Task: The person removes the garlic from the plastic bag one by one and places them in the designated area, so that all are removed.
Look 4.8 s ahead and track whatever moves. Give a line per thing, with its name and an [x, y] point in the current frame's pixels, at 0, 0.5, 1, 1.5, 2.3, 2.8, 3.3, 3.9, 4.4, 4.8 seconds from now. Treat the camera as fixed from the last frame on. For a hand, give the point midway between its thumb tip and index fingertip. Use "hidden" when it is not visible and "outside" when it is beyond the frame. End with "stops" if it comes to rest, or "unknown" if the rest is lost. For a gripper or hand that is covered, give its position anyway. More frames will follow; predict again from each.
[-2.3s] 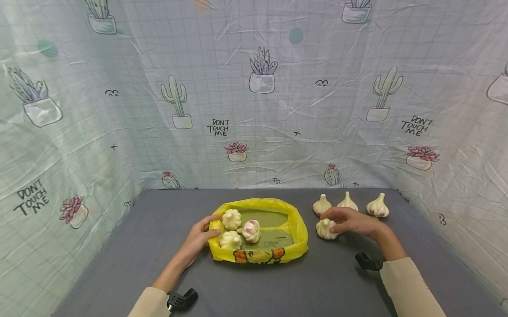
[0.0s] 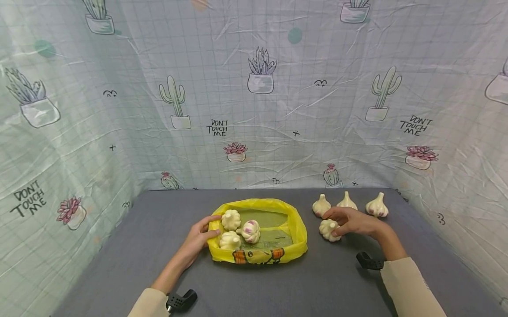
right hand: [326, 228] [325, 228] [327, 228] [327, 226] [328, 219] [326, 213] [322, 211] [320, 211] [318, 212] [314, 213]

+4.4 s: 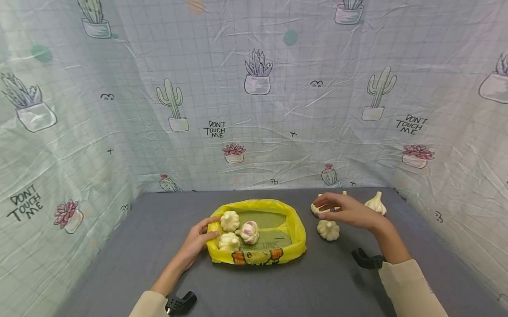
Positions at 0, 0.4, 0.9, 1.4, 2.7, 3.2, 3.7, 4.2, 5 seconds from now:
right hand: [316, 212] [311, 213] [306, 212] [288, 212] [242, 223] [243, 231] [241, 233] [244, 234] [249, 227]

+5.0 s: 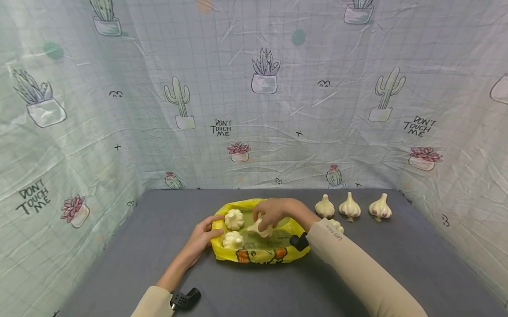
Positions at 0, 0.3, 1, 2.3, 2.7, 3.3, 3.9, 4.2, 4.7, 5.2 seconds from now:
purple-streaked garlic bulb: [263, 228] [264, 228] [268, 225] [282, 219] [288, 217] [303, 214] [318, 210] [326, 207] [344, 207] [352, 208]
right hand: [254, 226] [256, 227] [261, 226] [277, 219] [282, 217] [295, 213] [312, 209] [321, 207] [339, 205] [348, 206]

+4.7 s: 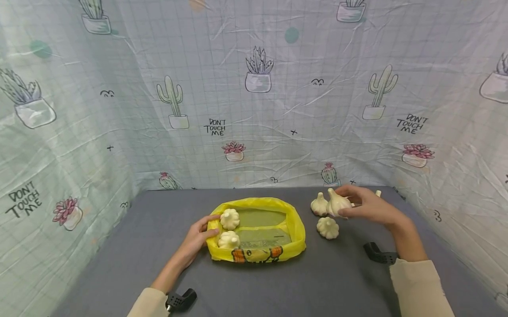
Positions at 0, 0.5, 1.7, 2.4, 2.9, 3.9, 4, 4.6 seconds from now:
purple-streaked garlic bulb: [339, 205] [346, 206] [354, 205] [352, 203] [355, 208] [357, 217] [356, 217] [355, 222]
right hand: [334, 203] [343, 204] [350, 203] [349, 200] [352, 206] [354, 216] [354, 217] [353, 220]

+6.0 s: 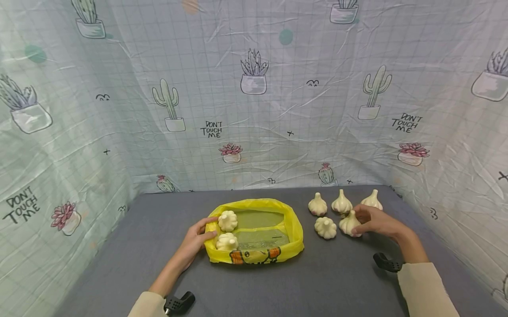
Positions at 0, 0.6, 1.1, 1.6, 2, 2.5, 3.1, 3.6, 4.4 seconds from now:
right hand: [350, 225] [350, 224] [350, 224] [350, 224] [351, 224] [352, 223] [353, 216] [349, 207] [342, 202]

